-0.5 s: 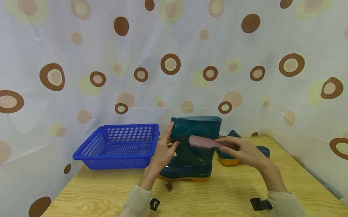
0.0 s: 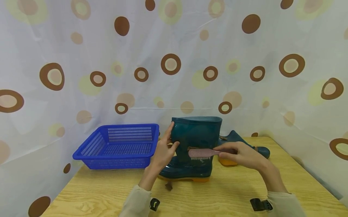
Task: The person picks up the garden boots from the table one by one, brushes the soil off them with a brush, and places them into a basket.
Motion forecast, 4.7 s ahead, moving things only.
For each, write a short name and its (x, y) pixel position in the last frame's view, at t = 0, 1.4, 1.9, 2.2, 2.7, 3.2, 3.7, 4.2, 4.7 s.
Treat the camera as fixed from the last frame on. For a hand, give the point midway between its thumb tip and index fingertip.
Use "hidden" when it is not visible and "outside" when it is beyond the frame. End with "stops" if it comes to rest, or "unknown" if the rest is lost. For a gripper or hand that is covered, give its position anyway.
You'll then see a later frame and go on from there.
teal rubber boot with yellow sole: (192, 149) (193, 150) (193, 149) (193, 149) (195, 148) (194, 132) (197, 126) (178, 120) (151, 115)
pink cleaning brush: (212, 153) (216, 141) (218, 136) (218, 135) (221, 133) (225, 128) (226, 126) stops
left hand: (181, 131) (181, 133) (182, 137) (183, 137) (185, 133) (182, 119) (183, 112) (166, 105) (141, 101)
right hand: (219, 150) (223, 141) (226, 137) (227, 136) (230, 135) (234, 131) stops

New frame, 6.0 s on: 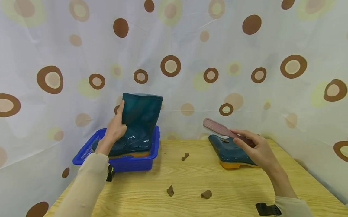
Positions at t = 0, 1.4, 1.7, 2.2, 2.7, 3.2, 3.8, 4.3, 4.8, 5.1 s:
teal rubber boot with yellow sole: (136, 128) (136, 137) (139, 137) (141, 139) stops
pink cleaning brush: (227, 131) (226, 133) (225, 133) (226, 134) (226, 134) (227, 133) (229, 132) (232, 131) (238, 129) (239, 129)
left hand: (130, 112) (134, 127) (138, 131) (142, 139) (143, 139) (153, 133) (171, 131) (188, 134) (206, 137) (214, 140)
right hand: (235, 135) (233, 136) (234, 136) (234, 136) (234, 136) (235, 136) (237, 135) (241, 134) (246, 133) (248, 133)

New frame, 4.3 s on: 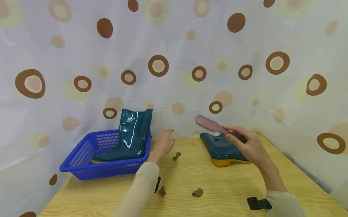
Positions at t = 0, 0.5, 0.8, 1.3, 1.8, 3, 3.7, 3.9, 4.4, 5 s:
teal rubber boot with yellow sole: (226, 149) (226, 149) (226, 149) (226, 149) (221, 151) (213, 148) (205, 149) (202, 150) (196, 150) (192, 152)
pink cleaning brush: (219, 128) (224, 127) (225, 127) (226, 126) (224, 127) (224, 127) (221, 128) (221, 129) (220, 130) (217, 131)
left hand: (178, 133) (196, 136) (205, 138) (210, 140) (205, 140) (199, 134) (190, 138) (187, 140) (183, 139) (175, 139)
right hand: (227, 131) (232, 130) (234, 130) (235, 130) (233, 130) (232, 130) (229, 131) (229, 131) (228, 132) (224, 133)

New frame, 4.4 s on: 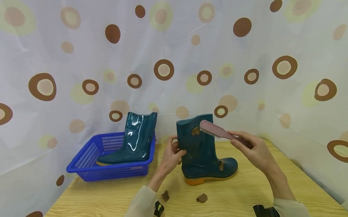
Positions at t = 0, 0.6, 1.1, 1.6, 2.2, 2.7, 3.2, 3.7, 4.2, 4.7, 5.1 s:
teal rubber boot with yellow sole: (201, 154) (196, 156) (192, 157) (189, 157) stops
pink cleaning brush: (225, 134) (223, 135) (218, 137) (214, 139) (214, 139) (212, 139) (210, 141) (210, 145) (211, 145) (212, 145) (215, 140)
left hand: (187, 142) (180, 142) (176, 144) (173, 141) stops
right hand: (233, 137) (230, 137) (225, 140) (220, 141) (221, 141) (219, 141) (217, 143) (217, 146) (218, 146) (220, 147) (222, 143)

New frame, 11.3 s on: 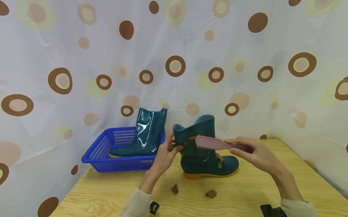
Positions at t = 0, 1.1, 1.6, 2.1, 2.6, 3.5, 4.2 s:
pink cleaning brush: (222, 145) (221, 146) (220, 151) (220, 150) (220, 149) (234, 134) (231, 143)
right hand: (230, 145) (228, 147) (226, 150) (228, 149) (228, 148) (238, 137) (236, 143)

